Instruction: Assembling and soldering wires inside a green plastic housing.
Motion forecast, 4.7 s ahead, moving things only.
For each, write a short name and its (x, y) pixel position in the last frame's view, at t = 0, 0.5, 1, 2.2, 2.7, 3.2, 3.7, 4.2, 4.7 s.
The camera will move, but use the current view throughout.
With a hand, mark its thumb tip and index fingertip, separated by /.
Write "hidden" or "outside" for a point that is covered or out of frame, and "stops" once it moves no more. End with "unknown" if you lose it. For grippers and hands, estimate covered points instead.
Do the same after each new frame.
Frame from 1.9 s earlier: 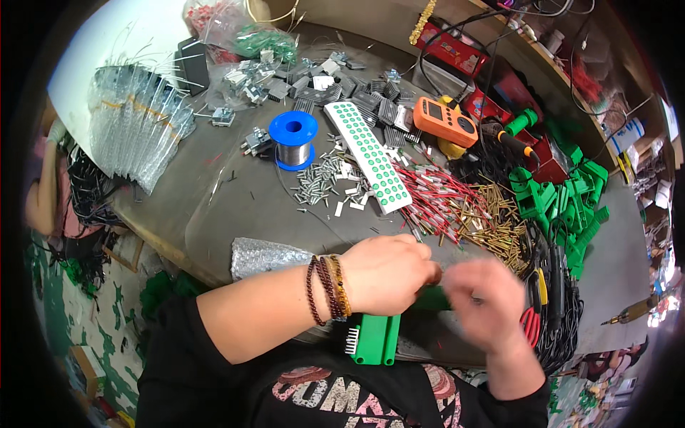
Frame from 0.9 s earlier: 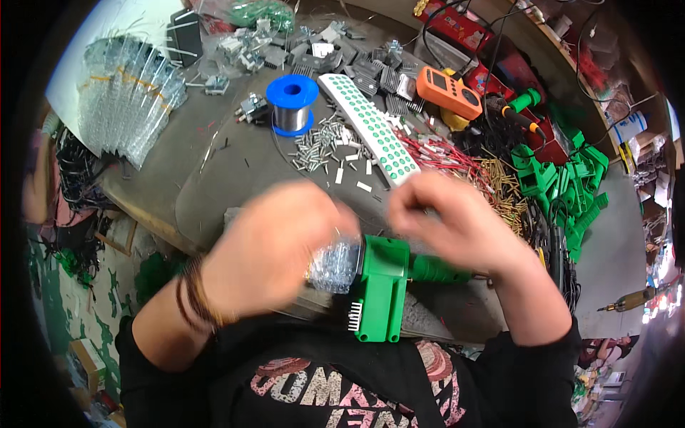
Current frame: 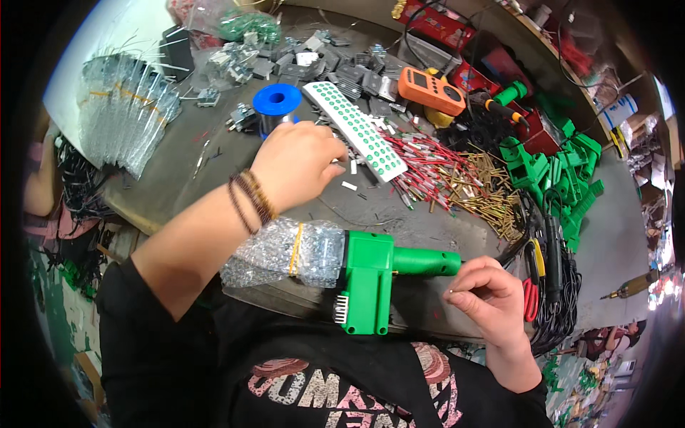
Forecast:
green plastic tool with bubble-wrapped end: (364, 262) (368, 263) (371, 262) (377, 277) (368, 272) (367, 274) (363, 272) (365, 273) (366, 265)
black electric screwdriver: (552, 262) (552, 262) (552, 262) (555, 251) (568, 271) (581, 240) (573, 240) (566, 232) (566, 208)
left hand: (335, 171)/(336, 161) (372, 236)/(369, 226) (379, 234)/(366, 232) (405, 285)/(434, 253) (406, 282)/(426, 243) (408, 283)/(426, 246) (407, 279)/(419, 249) (412, 288)/(424, 254) (416, 279)/(427, 247)
right hand: (448, 299)/(454, 291) (443, 282)/(444, 276) (353, 157)/(351, 154) (546, 268)/(565, 255) (555, 293)/(553, 244) (558, 262)/(535, 223) (536, 301)/(503, 244) (544, 290)/(535, 230) (566, 253)/(499, 165)

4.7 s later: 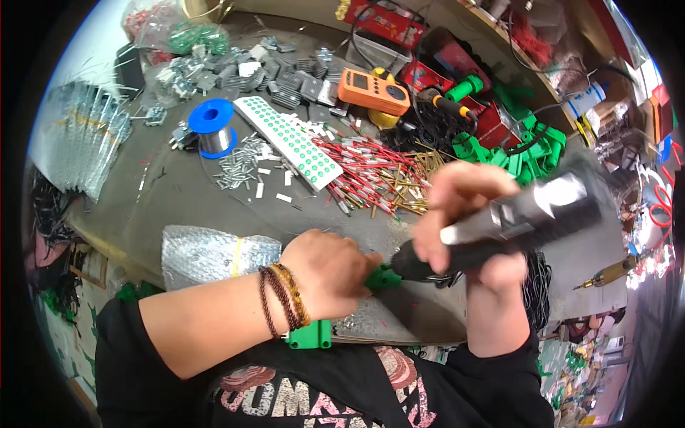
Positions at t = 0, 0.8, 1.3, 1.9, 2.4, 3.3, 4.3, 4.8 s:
green plastic tool with bubble-wrapped end: (310, 278) (294, 249) (305, 241) (337, 282) (334, 288) (313, 291) stops
black electric screwdriver: (508, 225) (471, 342) (455, 372) (520, 293) (347, 194) (460, 280) (453, 290) (460, 266)
left hand: (364, 290)/(373, 257) (370, 260)/(364, 238) (379, 261)/(370, 244) (329, 277)/(320, 259) (328, 280)/(315, 259) (287, 307)/(310, 258) stops
right hand: (512, 275)/(437, 171) (452, 402)/(426, 348) outside/(387, 427) (598, 384)/(560, 339) (412, 308)/(366, 189) (503, 279)/(491, 254) (499, 308)/(493, 263) (504, 272)/(495, 253)

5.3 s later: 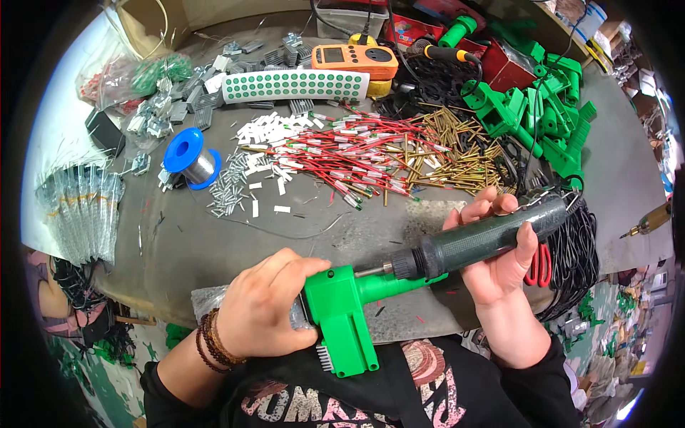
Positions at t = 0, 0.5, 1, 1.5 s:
green plastic tool with bubble-wrapped end: (335, 302) (333, 298) (336, 301) (175, 379)
black electric screwdriver: (479, 240) (491, 249) (508, 185) hidden
left hand: (310, 319)/(325, 270) (313, 323)/(326, 273) (304, 328)/(301, 279) (284, 423)/(272, 361)
right hand: (531, 230)/(514, 208) (560, 256)/(529, 225) (529, 217)/(522, 185) (335, 382)/(315, 371)

